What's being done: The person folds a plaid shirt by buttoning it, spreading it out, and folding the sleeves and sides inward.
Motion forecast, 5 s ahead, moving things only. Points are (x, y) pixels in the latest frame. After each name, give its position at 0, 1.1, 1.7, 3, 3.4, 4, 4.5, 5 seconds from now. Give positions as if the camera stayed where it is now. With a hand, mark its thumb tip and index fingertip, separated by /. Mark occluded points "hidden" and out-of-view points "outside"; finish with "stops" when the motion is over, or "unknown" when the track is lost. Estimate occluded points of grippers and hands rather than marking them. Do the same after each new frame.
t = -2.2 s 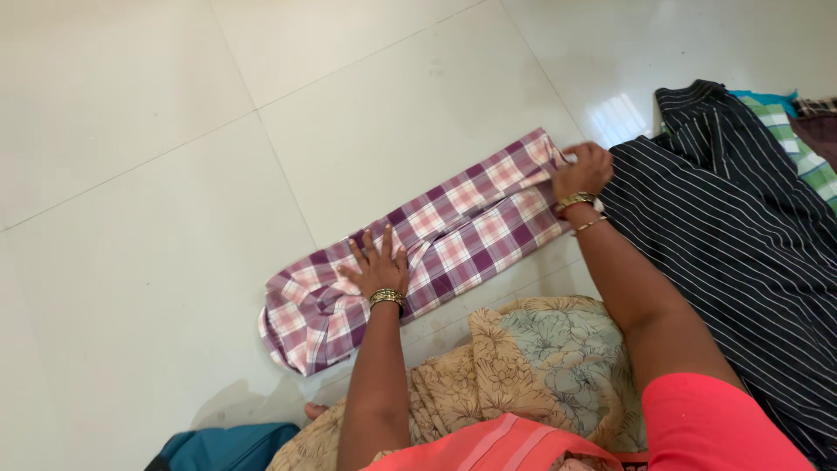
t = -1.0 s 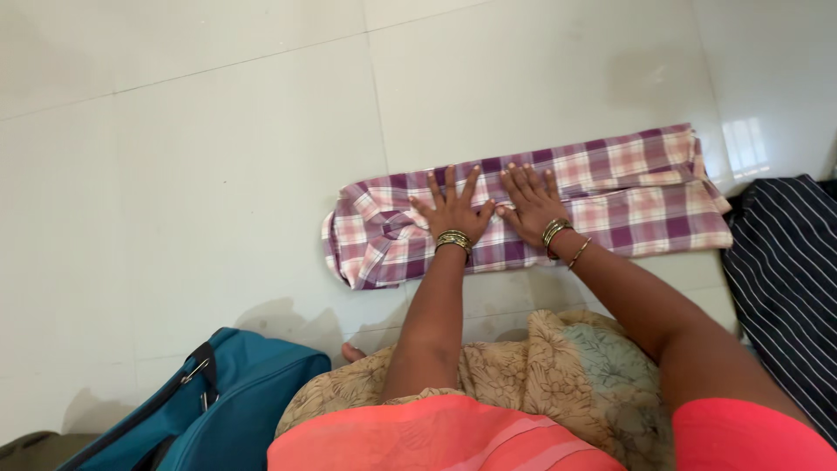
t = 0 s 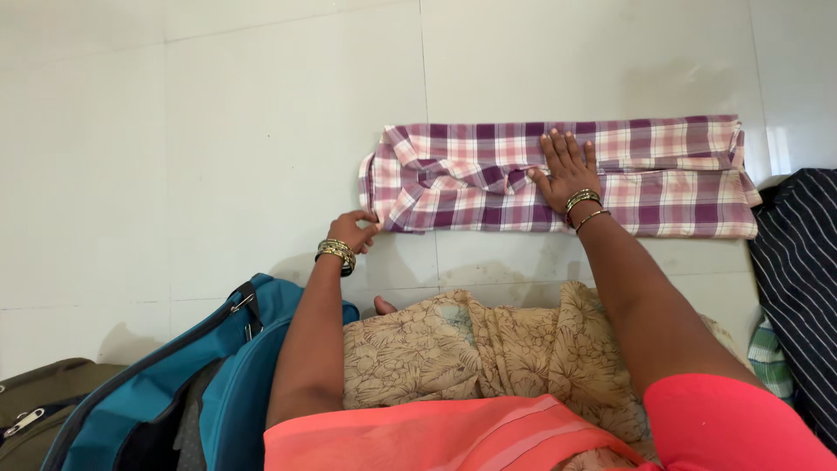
left hand: (379, 226)/(375, 221) (386, 217)/(383, 221) (392, 220)/(378, 224) (444, 229)/(427, 212) (425, 230)/(409, 212) (404, 231)/(383, 217) (389, 216)/(373, 204) (451, 162)/(424, 137)
right hand: (532, 170)/(545, 137) (530, 163)/(545, 130) (529, 163)/(545, 130) (527, 166)/(544, 132) (527, 166)/(543, 133) (528, 167)/(544, 134) (529, 178)/(540, 144) (529, 187)/(540, 153)

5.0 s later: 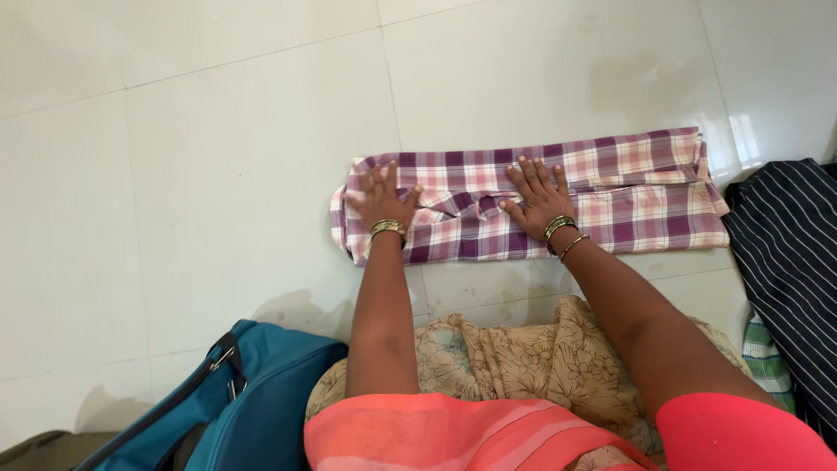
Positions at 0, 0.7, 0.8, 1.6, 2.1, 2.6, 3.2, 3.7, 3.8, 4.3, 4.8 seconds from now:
purple and pink plaid shirt: (530, 200) (524, 202) (522, 204) (512, 203) (511, 204) (510, 204) (511, 203) (517, 196) (518, 196) (508, 199) (515, 195)
left hand: (423, 185)/(395, 163) (496, 182)/(474, 157) (497, 187)/(478, 162) (487, 188)/(470, 162) stops
right hand: (502, 203)/(509, 168) (500, 203)/(507, 168) (502, 201)/(507, 167) (604, 167)/(622, 133) (704, 167)/(705, 162) (695, 200)/(696, 194) (683, 167)/(693, 165) (497, 220)/(500, 180) (500, 223)/(499, 181) (647, 157)/(677, 130) (543, 175)/(555, 136)

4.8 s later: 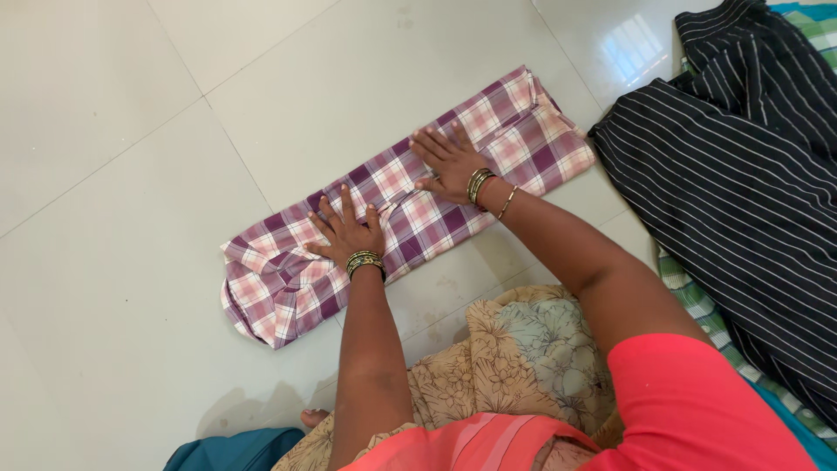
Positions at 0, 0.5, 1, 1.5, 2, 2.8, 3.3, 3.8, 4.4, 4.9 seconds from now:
purple and pink plaid shirt: (404, 207) (404, 216) (405, 211) (402, 216) (403, 213) (399, 215) (403, 209) (402, 212) (407, 212) (396, 229)
left hand: (371, 206)/(344, 189) (372, 208)/(346, 190) (372, 208)/(346, 190) (398, 182)/(381, 164) (276, 234)/(270, 226) (379, 201)/(345, 181) (368, 207)/(344, 177) (378, 201)/(344, 180) (378, 201)/(345, 181) (367, 222)/(332, 204)
right hand: (419, 180)/(418, 138) (484, 126)/(497, 89) (396, 215)/(385, 179) (400, 213)/(389, 171) (397, 216)/(391, 173) (395, 212)/(390, 170) (364, 209)/(360, 177) (404, 163)/(402, 146) (503, 101)/(506, 84) (476, 115)/(486, 88)

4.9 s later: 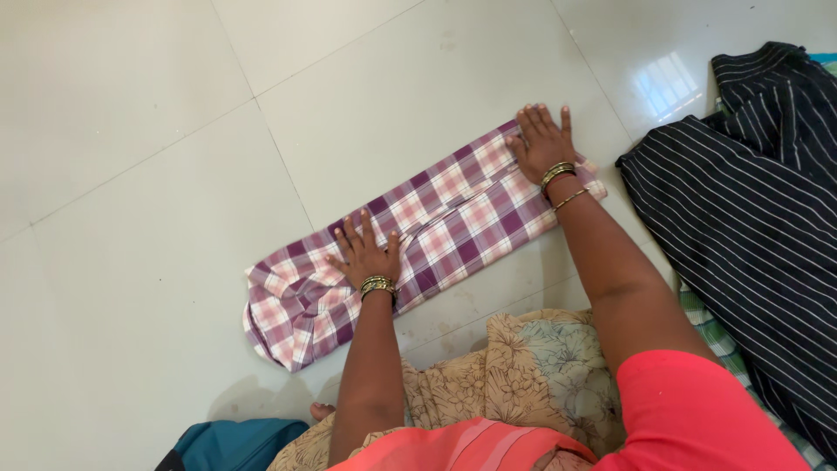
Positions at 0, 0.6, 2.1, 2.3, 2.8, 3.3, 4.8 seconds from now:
purple and pink plaid shirt: (422, 241) (415, 232) (417, 239) (426, 235) (423, 211) stops
left hand: (394, 231)/(363, 211) (385, 224)/(351, 206) (336, 312)/(317, 288) (294, 331)/(282, 324) (323, 332)/(306, 314) (317, 325)/(303, 322) (306, 318)/(301, 318)
right hand: (511, 137)/(523, 111) (464, 131)/(489, 91) (527, 197)/(538, 159) (498, 218)/(503, 185) (434, 271)/(416, 232) (428, 274)/(415, 229) (430, 283)/(412, 235)

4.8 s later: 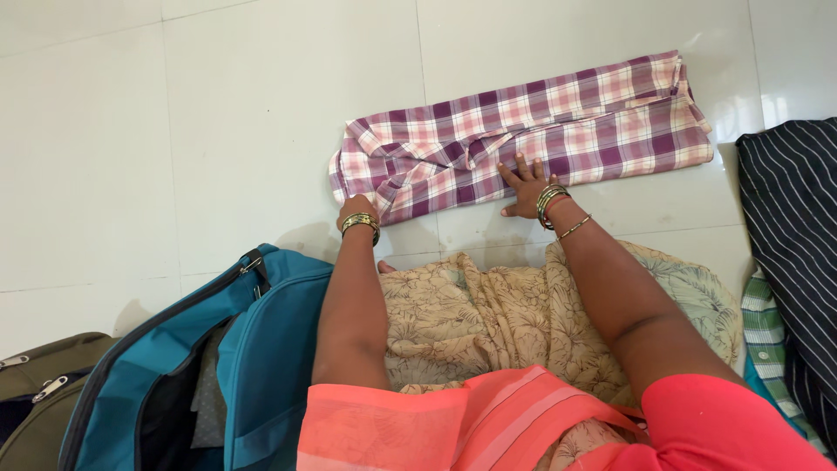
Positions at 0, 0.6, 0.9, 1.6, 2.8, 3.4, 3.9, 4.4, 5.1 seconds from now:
purple and pink plaid shirt: (521, 139) (525, 137) (525, 138) (526, 138) (514, 151) stops
left hand: (371, 209)/(366, 209) (451, 206)/(431, 194) (447, 213)/(429, 196) (420, 219)/(402, 197) (474, 152)/(460, 133) (483, 164)/(464, 135) (489, 157)/(464, 131) stops
right hand: (501, 215)/(500, 165) (505, 222)/(498, 169) (505, 222)/(499, 169) (506, 223)/(500, 169) (505, 225)/(496, 183) (474, 158)/(480, 135) (572, 117)/(586, 81) (610, 84)/(639, 58) (599, 98)/(621, 66)

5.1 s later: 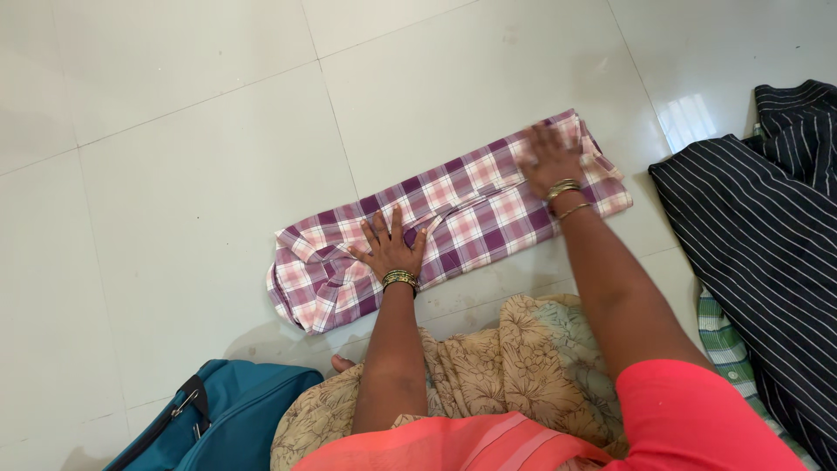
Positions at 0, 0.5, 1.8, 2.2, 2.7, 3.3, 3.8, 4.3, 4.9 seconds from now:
purple and pink plaid shirt: (447, 222) (450, 223) (457, 216) (460, 208) stops
left hand: (424, 230)/(396, 208) (426, 230)/(398, 208) (303, 276)/(293, 280) (300, 281)/(290, 269) (311, 286)/(288, 252) (310, 286)/(283, 244) (308, 286)/(281, 242) (308, 285)/(280, 242) (312, 275)/(300, 275)
right hand: (516, 158)/(530, 126) (435, 204)/(437, 171) (421, 225)/(419, 194) (422, 216)/(422, 185) stops

